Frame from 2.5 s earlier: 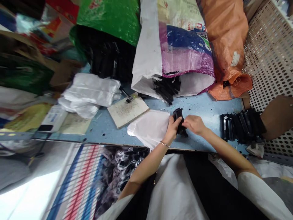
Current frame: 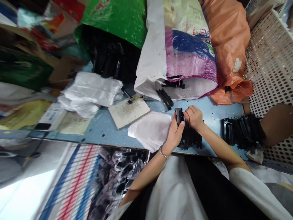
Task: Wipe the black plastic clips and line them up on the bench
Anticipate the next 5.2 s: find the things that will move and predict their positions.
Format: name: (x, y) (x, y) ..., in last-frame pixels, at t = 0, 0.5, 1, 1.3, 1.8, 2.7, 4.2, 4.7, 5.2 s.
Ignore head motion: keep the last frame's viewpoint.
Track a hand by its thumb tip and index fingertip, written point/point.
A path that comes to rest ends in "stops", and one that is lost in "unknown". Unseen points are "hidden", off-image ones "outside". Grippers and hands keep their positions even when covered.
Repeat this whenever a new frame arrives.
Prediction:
bunch of black plastic clips: (179, 118) (170, 123) (182, 136) (182, 136) (182, 136) (182, 136) (182, 136) hidden hidden
black plastic clip: (165, 98) (165, 98) (165, 102) (172, 124) (170, 123) (179, 133) (179, 133) hidden hidden
black plastic clip: hidden hidden hidden hidden hidden (167, 93) hidden (177, 125) (160, 112)
left hand: (183, 120)/(177, 110) (171, 117)/(170, 114) (168, 116)/(168, 112) (173, 116)/(176, 115) (168, 114)/(170, 114) (171, 120)/(169, 114) unknown
right hand: (183, 111)/(184, 115) (174, 125)/(178, 127) (170, 108)/(172, 108) (179, 118)/(180, 114) (172, 141)/(177, 137) (176, 99)/(177, 99) (202, 124)/(203, 116) (179, 137)/(179, 132) (166, 121)/(163, 122)

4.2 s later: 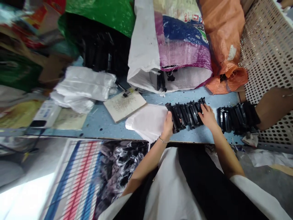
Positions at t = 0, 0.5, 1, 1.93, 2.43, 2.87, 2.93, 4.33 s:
black plastic clip: hidden (173, 114) (155, 101) (154, 123) (135, 132) (99, 147) (94, 148) hidden
black plastic clip: hidden (183, 113) (183, 113) (183, 113) (183, 113) (183, 113) (183, 112) (172, 124)
small clear plastic bag: hidden (148, 119) (146, 120) (147, 119) (132, 129) (101, 147) (97, 150) hidden
right hand: (199, 114)/(199, 106) (176, 125)/(175, 122) (161, 110)/(159, 112) (166, 123)/(160, 130) (151, 149)/(148, 138) (179, 119)/(184, 111) (179, 121)/(183, 111) (176, 126)/(168, 130)

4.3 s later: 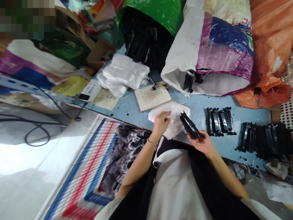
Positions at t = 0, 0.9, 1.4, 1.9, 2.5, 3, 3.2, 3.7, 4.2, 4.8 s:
black plastic clip: (191, 126) (188, 118) hidden hidden hidden hidden hidden hidden hidden hidden
black plastic clip: (211, 121) (211, 121) (211, 121) (207, 121) (189, 116) (201, 124) (194, 130) (180, 125) hidden hidden
black plastic clip: (221, 121) (221, 121) (221, 121) (221, 121) (221, 121) (221, 121) (221, 121) (221, 121) (217, 119) (208, 119)
small clear plastic bag: (171, 117) (187, 113) hidden hidden hidden hidden hidden hidden hidden hidden
small clear plastic bag: hidden hidden (169, 120) (169, 120) (169, 120) (173, 117) (175, 118) (181, 122) hidden hidden
left hand: (169, 118)/(172, 112) (179, 132)/(186, 123) unknown
right hand: (197, 130)/(189, 132) (189, 123)/(187, 124) (182, 143)/(177, 138) (207, 130)/(214, 121) (192, 123)/(188, 122) (204, 130)/(194, 130) (199, 129)/(187, 137) (194, 139)/(190, 129) (213, 128)/(219, 119) (211, 129)/(206, 126)

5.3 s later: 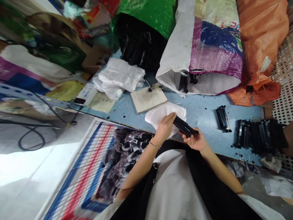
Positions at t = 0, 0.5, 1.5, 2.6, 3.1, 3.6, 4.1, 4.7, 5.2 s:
black plastic clip: (185, 126) (177, 123) hidden hidden hidden hidden hidden hidden hidden
black plastic clip: (223, 119) (223, 119) (215, 112) (213, 124) (193, 125) (185, 128) (179, 116) (110, 137) hidden
small clear plastic bag: (167, 117) (174, 117) (124, 140) hidden hidden hidden hidden hidden hidden
small clear plastic bag: hidden hidden (166, 119) (166, 119) (166, 118) (168, 121) (179, 114) (120, 137) hidden
left hand: (171, 123)/(177, 116) (170, 135)/(177, 128) (134, 146)/(131, 148) (171, 121)/(172, 123) (171, 122)/(171, 125) (164, 121)/(170, 117) (180, 140)/(186, 126) (126, 144)/(125, 143) (145, 132)/(146, 135)
right hand: (191, 127)/(183, 131) (179, 135)/(179, 126) (215, 118)/(217, 110) (210, 132)/(216, 123) (199, 130)/(192, 127) (189, 129)/(182, 131) (180, 131)/(179, 124) (182, 134)/(181, 133) (190, 129)/(189, 128)

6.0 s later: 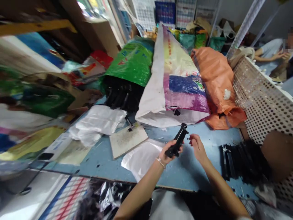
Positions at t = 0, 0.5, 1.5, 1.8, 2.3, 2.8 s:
black plastic clip: (178, 141) (179, 144) (191, 161) stops
black plastic clip: hidden hidden (167, 133) (178, 146) (174, 149) (181, 159)
left hand: (177, 139)/(184, 143) (183, 144)/(180, 135) (166, 129)/(170, 125) (182, 140)/(183, 144) (180, 145)/(178, 142) (174, 141)/(172, 134)
right hand: (192, 140)/(189, 138) (189, 139)/(186, 146) (179, 137)/(176, 148) (181, 132)/(183, 133) (175, 133)/(176, 136) (172, 109)/(171, 112)

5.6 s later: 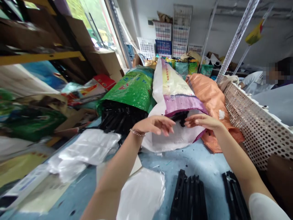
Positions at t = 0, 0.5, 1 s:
white and purple woven sack: (174, 104) (176, 106) (174, 118)
left hand: (163, 125)/(171, 117) (164, 94)/(159, 93) (164, 121)/(167, 120)
right hand: (195, 121)/(187, 119) (211, 135)/(202, 130) (165, 88)/(167, 89)

